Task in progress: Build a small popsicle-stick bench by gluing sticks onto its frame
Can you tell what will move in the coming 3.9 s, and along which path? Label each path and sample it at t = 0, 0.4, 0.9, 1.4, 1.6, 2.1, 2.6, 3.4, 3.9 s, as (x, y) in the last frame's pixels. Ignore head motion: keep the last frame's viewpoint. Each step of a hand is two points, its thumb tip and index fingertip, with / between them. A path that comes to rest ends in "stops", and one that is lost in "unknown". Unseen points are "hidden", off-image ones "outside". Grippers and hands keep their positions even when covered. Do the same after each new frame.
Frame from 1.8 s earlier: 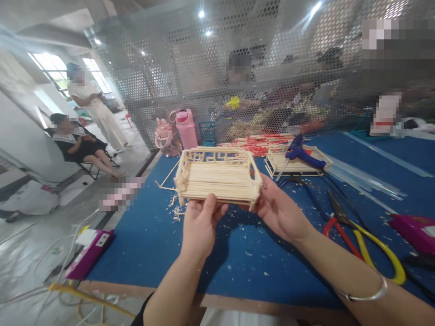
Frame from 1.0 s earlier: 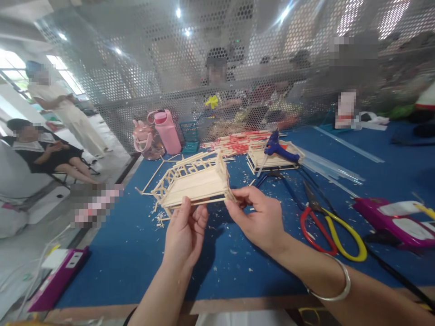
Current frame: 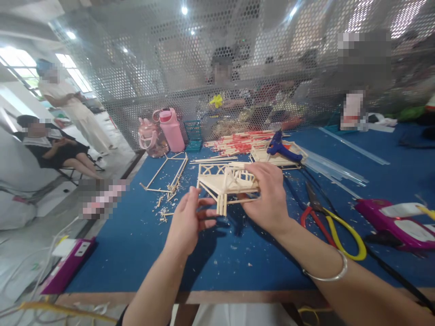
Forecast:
miniature wooden stick bench: (228, 184) (232, 184) (212, 189) (200, 203) (203, 200) (204, 196) (211, 195) (211, 195) (212, 190)
left hand: (198, 188)/(204, 189) (222, 208)/(218, 201) (224, 209)/(221, 207) (263, 208)/(249, 199) (269, 211)/(249, 206) (232, 201)/(231, 201) (235, 244)/(238, 242) (186, 219)/(186, 200) (190, 217)/(184, 199)
right hand: (241, 185)/(241, 165) (241, 190)/(238, 174) (237, 190)/(246, 167) (237, 188)/(223, 185) (241, 188)/(230, 180) (226, 203)/(225, 173) (244, 186)/(227, 170) (243, 221)/(245, 216) (255, 197)/(246, 189)

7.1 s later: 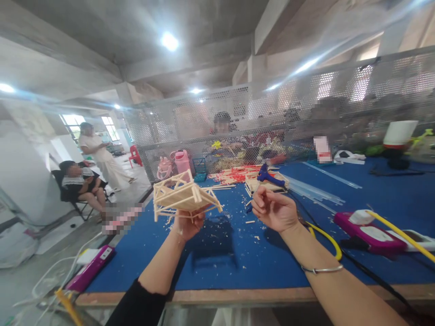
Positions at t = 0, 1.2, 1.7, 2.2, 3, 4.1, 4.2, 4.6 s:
miniature wooden stick bench: (185, 197) (233, 192) (230, 196) (222, 195) (224, 206) (217, 197) (219, 198) (223, 198)
left hand: (193, 198)/(205, 198) (209, 207)/(208, 199) (214, 209)/(209, 204) (202, 201)/(201, 204) (203, 213)/(200, 209) (192, 204)/(190, 191) (201, 200)/(198, 194) (218, 211)/(207, 199)
right hand: (266, 194)/(261, 193) (259, 187)/(253, 188) (255, 189)/(250, 191) (261, 184)/(250, 180) (249, 206)/(239, 195) (241, 211)/(233, 207) (241, 208)/(235, 198) (239, 195)/(240, 182)

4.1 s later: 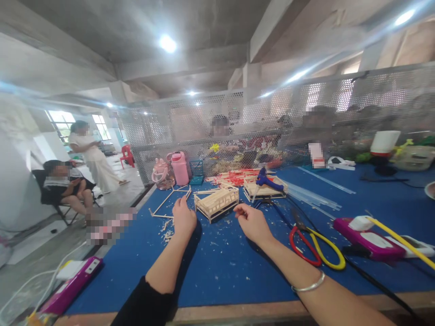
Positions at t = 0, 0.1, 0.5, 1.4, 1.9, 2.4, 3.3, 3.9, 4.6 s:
miniature wooden stick bench: (217, 203) (218, 203) (223, 203) (217, 184) (222, 175) (223, 176) (228, 177) stops
rectangular wooden stick frame: (171, 203) (171, 203) (171, 203) (171, 203) (171, 203) (171, 203) (175, 201) (214, 224) (214, 224)
left hand: (190, 210)/(187, 196) (199, 206)/(196, 199) (218, 217)/(206, 204) (203, 198)/(206, 189) (216, 178)/(214, 177) (214, 183)/(209, 177) (177, 207)/(177, 215) (246, 276)/(246, 263) (181, 223)/(179, 219)
right hand: (241, 218)/(233, 214) (242, 214)/(235, 204) (238, 201)/(239, 187) (235, 193)/(233, 184) (232, 174)/(231, 171) (235, 174)/(234, 163) (227, 222)/(226, 224) (233, 207)/(234, 205) (268, 188)/(270, 193)

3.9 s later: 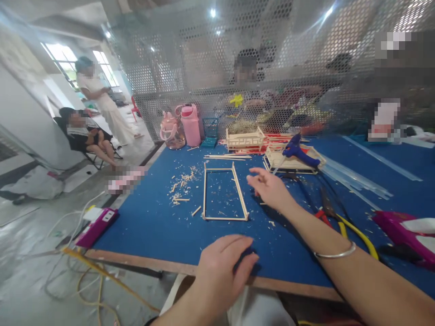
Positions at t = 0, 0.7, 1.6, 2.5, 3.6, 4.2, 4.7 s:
miniature wooden stick bench: (245, 141) (245, 141) (245, 141) (239, 138) (241, 152) (258, 157) (256, 158)
left hand: (251, 254)/(253, 242) (186, 187)/(184, 183) (201, 193)/(208, 190) (204, 151)/(217, 155) (284, 173)/(275, 168) (242, 167)/(240, 171) (242, 173)/(242, 179)
right hand: (246, 178)/(246, 175) (298, 161)/(297, 166) (230, 158)/(229, 159) (252, 134)/(238, 128) (244, 138)/(230, 128) (254, 141)/(246, 131) (254, 142)/(245, 131)

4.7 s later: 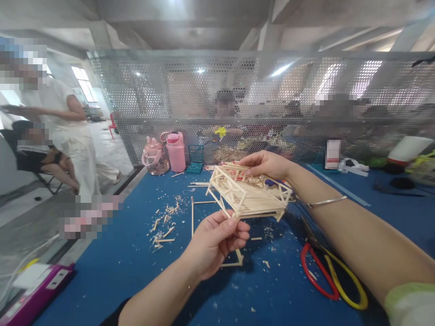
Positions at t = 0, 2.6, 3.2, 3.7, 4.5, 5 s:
miniature wooden stick bench: (249, 195) hidden (170, 181) stops
right hand: (245, 178)/(235, 166) (283, 180)/(278, 192) (266, 208)/(261, 221) (262, 215)/(259, 225) (254, 226)/(251, 235) (254, 229)/(253, 236)

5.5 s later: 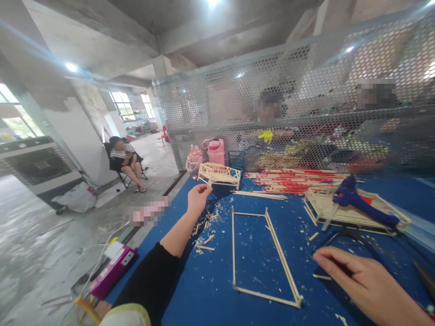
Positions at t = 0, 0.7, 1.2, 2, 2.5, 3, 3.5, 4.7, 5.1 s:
miniature wooden stick bench: (220, 176) (211, 182) stops
rectangular wooden stick frame: (259, 252) (259, 252) (259, 252) (259, 252) (268, 264) (257, 251) (262, 255) (249, 232) (272, 261)
single thin wooden stick: hidden hidden hidden hidden hidden (256, 191) (257, 186) (420, 290) outside
left hand: (210, 188)/(210, 189) (197, 198)/(195, 192) unknown
right hand: (313, 256)/(311, 267) (313, 256)/(312, 264) (292, 231)/(293, 239) (265, 193)/(261, 192) (271, 190)/(268, 192) (273, 197)/(272, 197) (274, 192)/(273, 194) outside outside

